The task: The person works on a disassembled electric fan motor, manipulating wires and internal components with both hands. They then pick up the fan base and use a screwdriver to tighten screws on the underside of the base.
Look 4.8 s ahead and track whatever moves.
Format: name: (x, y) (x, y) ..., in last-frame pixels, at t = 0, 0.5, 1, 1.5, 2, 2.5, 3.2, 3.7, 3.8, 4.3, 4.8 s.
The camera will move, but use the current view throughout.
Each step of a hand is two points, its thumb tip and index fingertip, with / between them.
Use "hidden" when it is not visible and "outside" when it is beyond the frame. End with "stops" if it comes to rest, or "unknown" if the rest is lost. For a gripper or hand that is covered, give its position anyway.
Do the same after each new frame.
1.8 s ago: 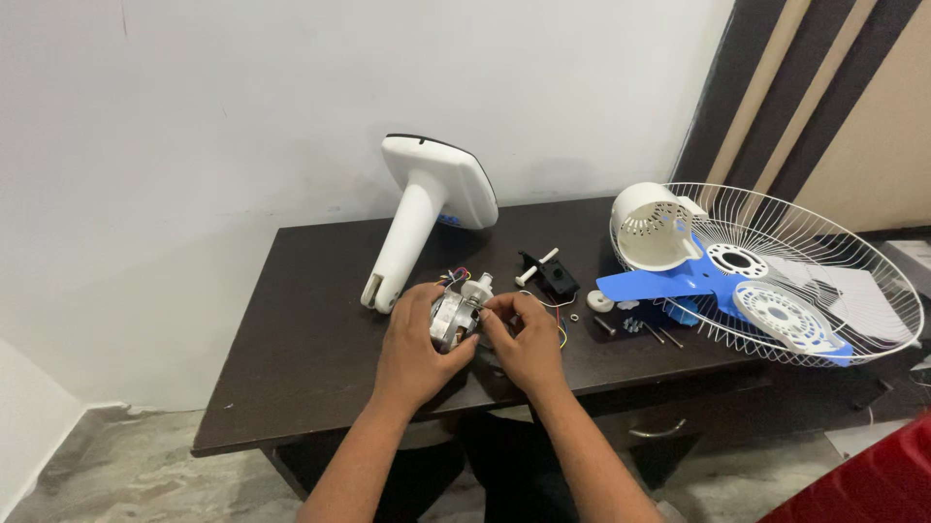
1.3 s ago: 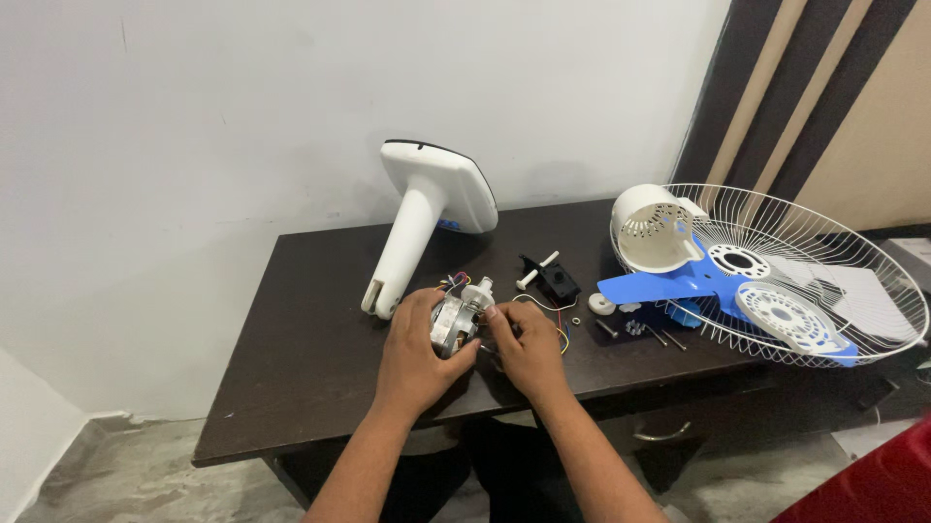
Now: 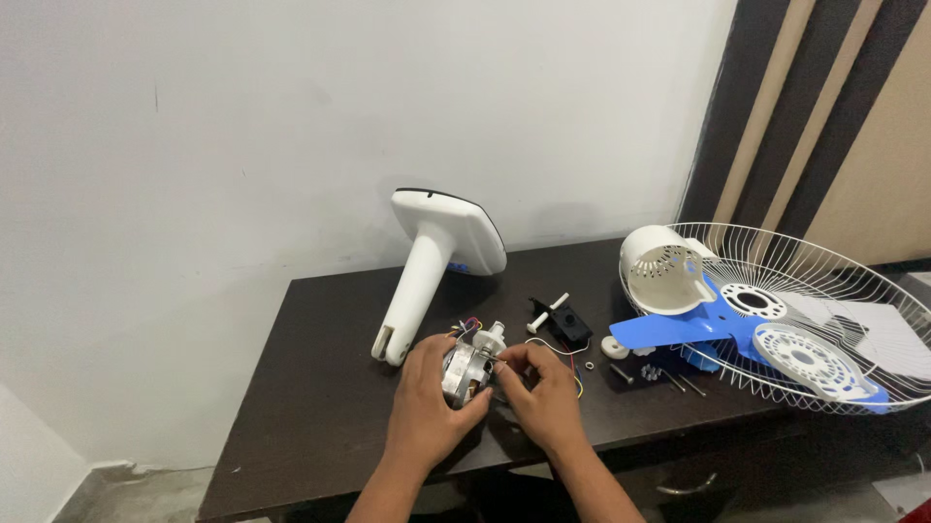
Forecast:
left hand: (485, 396)/(450, 338) (486, 394)/(450, 340) (486, 394)/(450, 340) (485, 393)/(449, 337) (485, 391)/(449, 338) (487, 394)/(450, 339) (486, 391)/(452, 338) (482, 386)/(445, 338) (482, 384)/(446, 338) (479, 373)/(437, 336) (486, 379)/(445, 339)
right hand: (499, 366)/(504, 360) (500, 367)/(503, 361) (499, 366)/(503, 360) (500, 364)/(503, 361) (500, 362)/(502, 360) (501, 363)/(502, 357) (499, 353)/(499, 357) (515, 352)/(520, 350) (546, 357)/(547, 355) (501, 437)/(508, 405) (496, 428)/(503, 406)

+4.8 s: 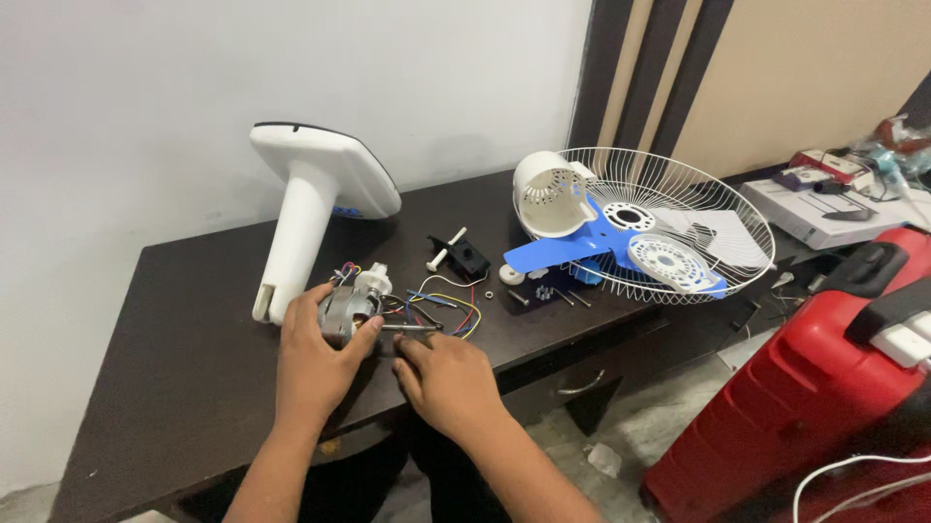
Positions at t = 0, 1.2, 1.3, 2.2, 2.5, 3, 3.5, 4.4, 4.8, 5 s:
long metal screw: (399, 350) (435, 377) (436, 379) (575, 294) (568, 296) (563, 290) stops
left hand: (380, 321)/(330, 286) (374, 321)/(322, 287) (374, 322)/(322, 288) (370, 323)/(320, 289) (370, 322)/(321, 289) (368, 322)/(318, 288) (371, 319)/(320, 283) (333, 306)/(304, 280) (300, 296)/(297, 284) (282, 294)/(310, 294)
right hand: (397, 367)/(401, 344) (456, 386)/(438, 370) (466, 391)/(439, 373) (582, 301)/(586, 296) (573, 302)/(579, 295) (543, 330)/(588, 304) (533, 318)/(575, 294) (368, 336)/(368, 285) (351, 354)/(366, 277) (350, 361)/(362, 275)

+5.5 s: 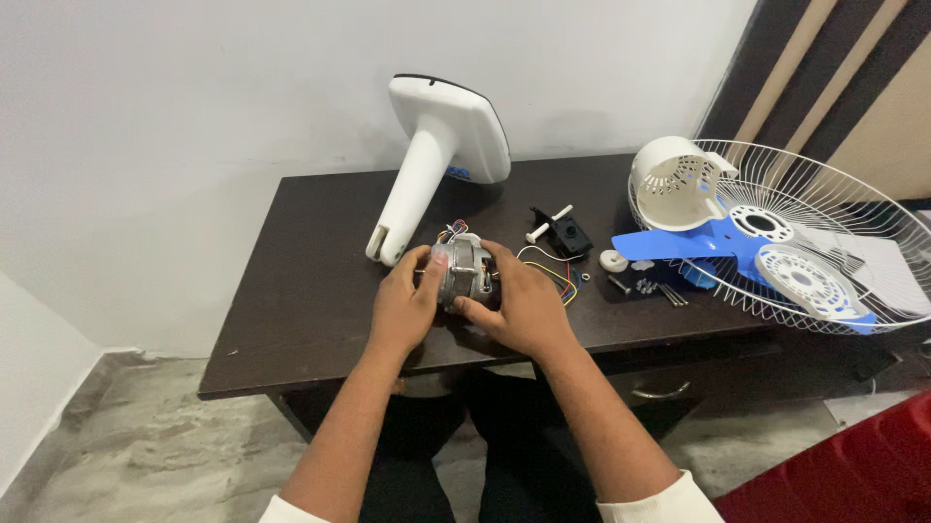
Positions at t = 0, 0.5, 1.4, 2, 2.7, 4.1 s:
left hand: (438, 257)/(423, 246) (473, 302)/(428, 227) (468, 294)/(439, 234) (471, 297)/(441, 235) (469, 298)/(443, 240) (474, 304)/(439, 246)
right hand: (458, 304)/(483, 238) (475, 301)/(478, 236) (482, 290)/(479, 232) (473, 308)/(484, 235) (463, 317)/(484, 231) (477, 310)/(486, 240)

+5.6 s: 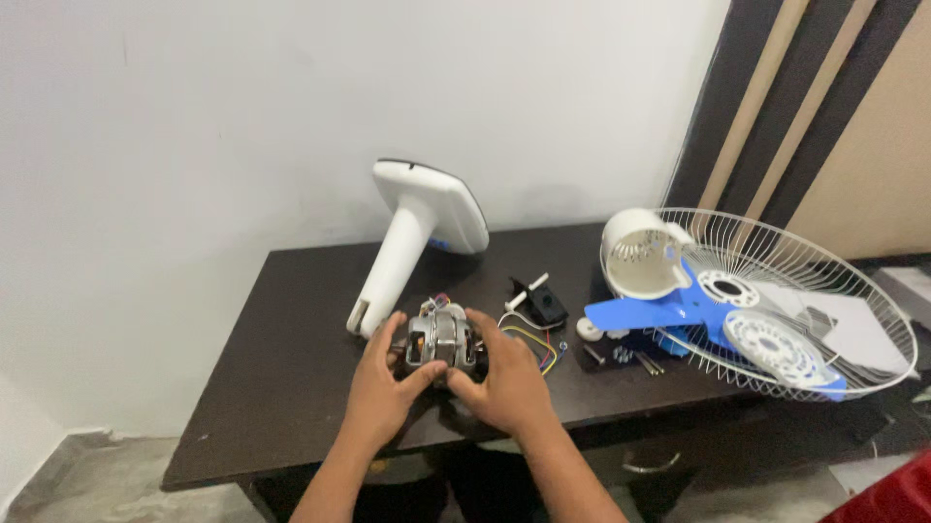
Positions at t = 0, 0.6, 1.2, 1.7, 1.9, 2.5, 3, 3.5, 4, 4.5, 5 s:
metal fan motor with wires and white bracket: (439, 341) (441, 339) (441, 339) (437, 343) (437, 343) (438, 343) (421, 342) stops
left hand: (443, 361)/(402, 310) (428, 370)/(415, 313) (435, 368)/(415, 320) (430, 365)/(412, 324) (429, 363)/(416, 322) (433, 372)/(418, 318) (438, 364)/(396, 313) (431, 362)/(393, 317) (417, 354)/(397, 314) (406, 357)/(401, 319) (405, 355)/(401, 319)
right hand: (450, 370)/(467, 306) (452, 373)/(469, 308) (451, 378)/(464, 311) (446, 383)/(458, 314) (444, 383)/(457, 312) (451, 386)/(464, 313) (459, 364)/(458, 328) (457, 371)/(471, 306) (494, 343)/(488, 317) (499, 341)/(491, 324) (505, 333)/(500, 324)

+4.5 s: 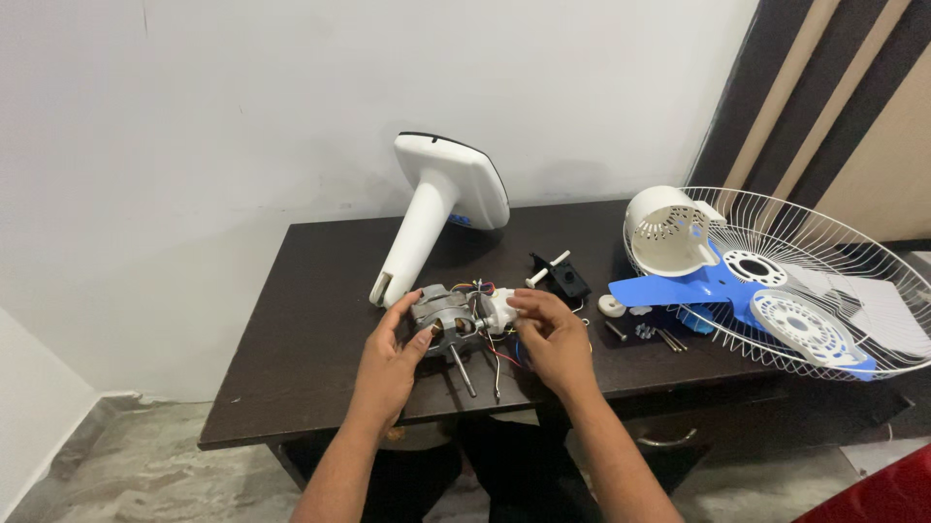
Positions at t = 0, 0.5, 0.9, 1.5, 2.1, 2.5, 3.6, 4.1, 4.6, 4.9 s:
metal fan motor with wires and white bracket: (444, 315) (445, 317) (443, 319) (442, 317) (449, 317) (455, 317) (459, 322) (456, 317) (457, 289) (457, 289)
left hand: (430, 332)/(425, 295) (430, 331)/(425, 295) (427, 330)/(422, 298) (425, 330)/(422, 298) (429, 331)/(424, 299) (440, 329)/(431, 298) (438, 330)/(433, 295) (446, 339)/(421, 287) (414, 352)/(431, 314) outside/(350, 513)
right hand: (522, 319)/(513, 302) (529, 311)/(523, 302) (537, 326)/(523, 305) (529, 320)/(545, 274) (531, 326)/(529, 290) (510, 326)/(511, 291) (479, 410)/(490, 298) (476, 402)/(490, 297) (469, 380)/(491, 304) (472, 363)/(489, 300)

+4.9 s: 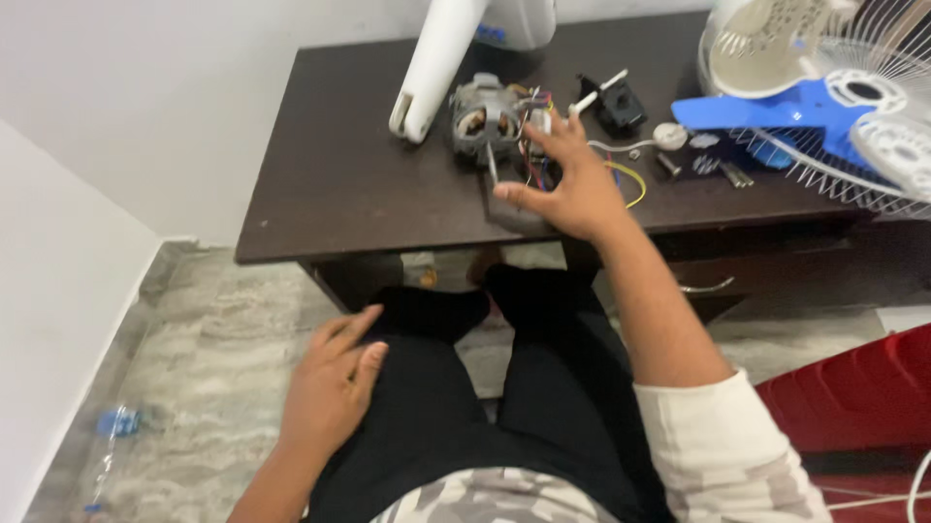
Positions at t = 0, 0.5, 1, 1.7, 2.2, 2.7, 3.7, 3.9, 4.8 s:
white fan base with black underside: (460, 15) (460, 15) (460, 15) outside outside outside outside (425, 1) (449, 117)
left hand: (381, 351)/(381, 335) (363, 375)/(343, 387) (435, 399)/(447, 347) (440, 97)/(409, 86) (361, 62)/(366, 70) (406, 96)/(377, 55) (411, 122)/(388, 81) (408, 115)/(392, 82) (399, 109)/(404, 110)
right hand: (504, 196)/(529, 124) (501, 197)/(527, 128) (502, 198)/(531, 126) (499, 198)/(541, 108) (497, 206)/(529, 123) (495, 205)/(527, 110) (535, 119)/(532, 102) (542, 116)/(543, 77) (505, 137)/(566, 45)

